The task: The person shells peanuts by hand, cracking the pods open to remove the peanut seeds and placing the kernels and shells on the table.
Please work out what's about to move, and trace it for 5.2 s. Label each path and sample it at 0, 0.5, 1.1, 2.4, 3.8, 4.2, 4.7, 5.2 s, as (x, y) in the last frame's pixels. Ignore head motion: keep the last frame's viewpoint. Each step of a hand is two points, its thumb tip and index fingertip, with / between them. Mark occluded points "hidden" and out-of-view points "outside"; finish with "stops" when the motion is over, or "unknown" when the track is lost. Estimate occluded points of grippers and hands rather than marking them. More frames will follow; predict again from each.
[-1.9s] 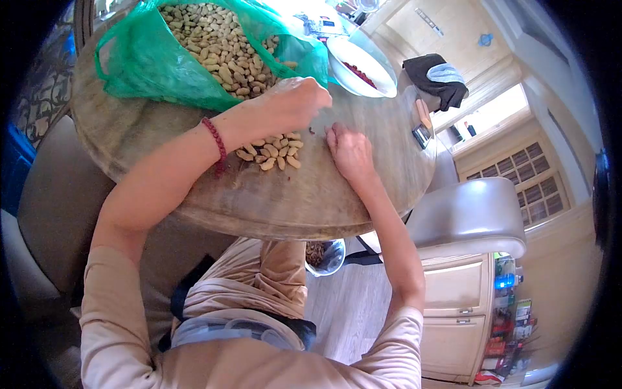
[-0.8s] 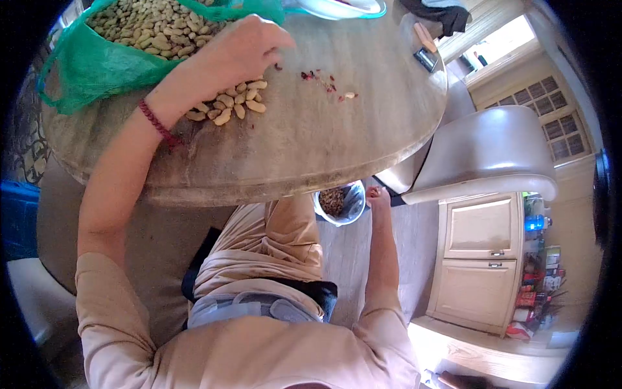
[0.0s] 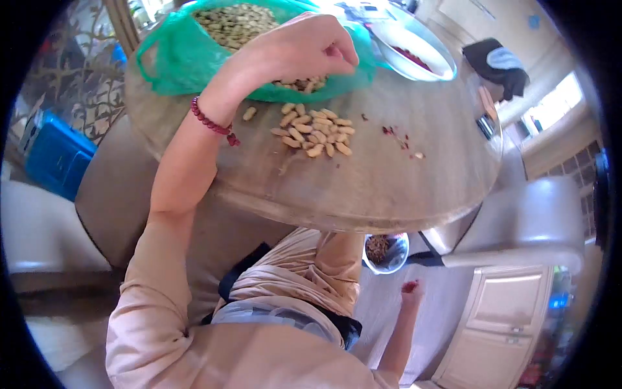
peanut pod: hidden hidden hidden hidden hidden (390, 92) (384, 83) (387, 79)
left hand: (346, 68)/(346, 62) (252, 111)/(254, 107) (319, 145)/(311, 114) (335, 64)/(337, 64) (372, 152)/(369, 147) (388, 94)/(390, 94) (380, 88)/(385, 80) (379, 87)/(390, 74)
right hand: (420, 277)/(417, 283) (462, 248)/(456, 252) (447, 211)/(441, 227) (377, 96)/(375, 91) (410, 93)/(406, 89) (407, 81)/(405, 78) (389, 88)/(387, 83) (385, 83)/(384, 78)

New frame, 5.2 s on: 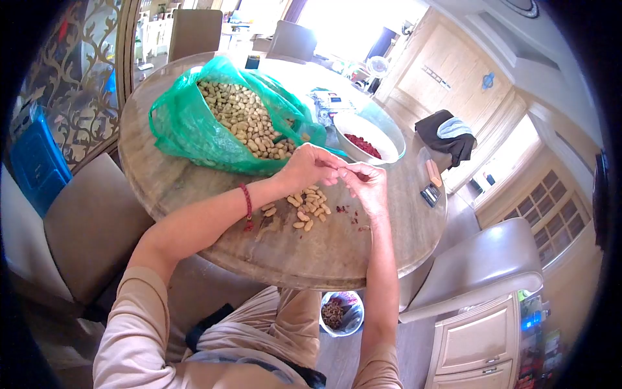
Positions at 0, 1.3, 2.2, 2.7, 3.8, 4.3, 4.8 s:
peanut pod: hidden hidden (319, 202) (333, 180) (344, 165) stops
left hand: (336, 175)/(345, 165) (334, 162)/(337, 155) (319, 198)/(320, 196) (336, 183)/(338, 173) (339, 167)/(341, 165) (335, 167)/(335, 166) (340, 169)/(343, 162)
right hand: (340, 172)/(340, 168) (347, 161)/(340, 160) (350, 194)/(350, 189) (339, 182)/(337, 178) (345, 169)/(344, 164) (337, 175)/(338, 159) (348, 167)/(344, 159)

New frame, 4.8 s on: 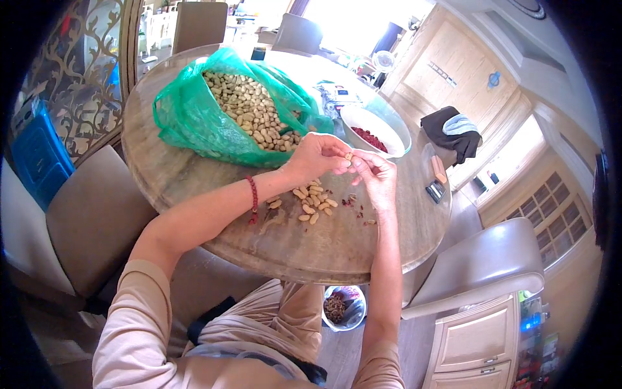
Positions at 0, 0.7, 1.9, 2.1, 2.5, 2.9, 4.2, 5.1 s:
right hand: (355, 160)/(352, 152) (347, 160)/(343, 160) (359, 183)/(357, 178) (356, 162)/(356, 162) (347, 162)/(344, 161) (345, 165)/(343, 162) (343, 164)/(340, 161) (345, 160)/(344, 155)

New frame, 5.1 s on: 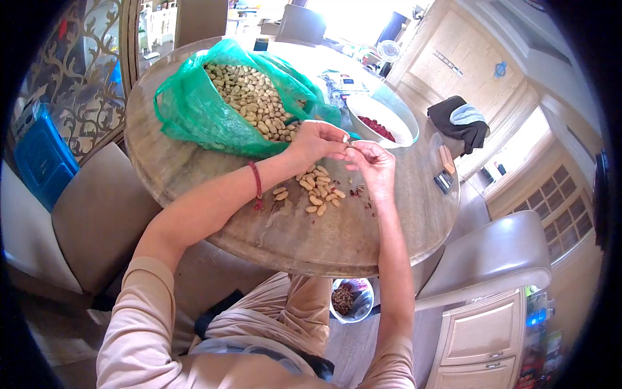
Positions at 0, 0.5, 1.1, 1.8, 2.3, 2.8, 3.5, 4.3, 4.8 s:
peanut pod: (347, 141) (350, 145) (347, 146) (352, 187) stops
peanut pod: hidden hidden hidden (331, 186) (333, 186) (358, 160) (354, 168) (360, 151) (355, 151)
left hand: (346, 145)/(348, 139) (347, 148)/(350, 143) (341, 145)/(344, 136) (345, 168)/(355, 158) (333, 164)/(341, 158) (335, 159)/(340, 153) (350, 169)/(350, 169) (353, 158)/(362, 148) (350, 158)/(357, 149)
right hand: (352, 150)/(351, 145) (354, 150)/(352, 145) (357, 153)/(352, 143) (363, 169)/(358, 162) (338, 188)/(339, 186) (358, 163)/(355, 161) (385, 146)/(382, 147) (361, 153)/(360, 155) (354, 151)/(354, 158)

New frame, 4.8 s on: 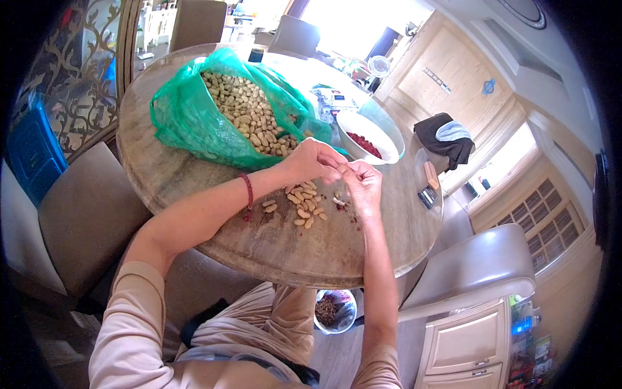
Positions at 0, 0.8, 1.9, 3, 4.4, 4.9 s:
peanut pod: (344, 167) (344, 165) (345, 162) (340, 166) (339, 169) (343, 183)
right hand: (343, 167)/(343, 174) (335, 175)/(344, 153) (343, 168)/(347, 155) (346, 162)/(339, 168) (344, 165)/(338, 166) (341, 169)/(333, 165)

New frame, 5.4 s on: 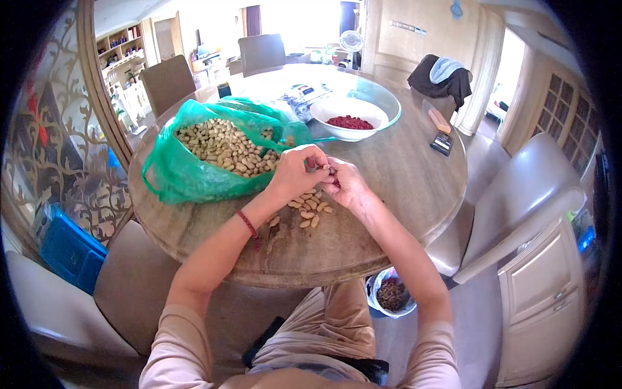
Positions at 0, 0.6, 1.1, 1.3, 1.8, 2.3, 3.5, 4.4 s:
peanut pod: (328, 168) (318, 155) (349, 177) hidden hidden hidden hidden hidden
peanut pod: hidden hidden hidden (319, 194) (321, 163) (320, 154) (323, 153) (331, 159)
left hand: (324, 170)/(320, 165) (318, 162)/(317, 158) (319, 189)/(320, 185) (317, 193)/(316, 190) (320, 160)/(323, 159) (313, 152)/(317, 147) (319, 156)/(321, 152) (326, 166)/(326, 160)
right hand: (324, 156)/(316, 160) (318, 156)/(320, 163) (356, 172)/(361, 170) (354, 176)/(362, 172) (342, 157)/(343, 156) (328, 159)/(328, 152) (328, 155)/(326, 148) (333, 158)/(334, 162)

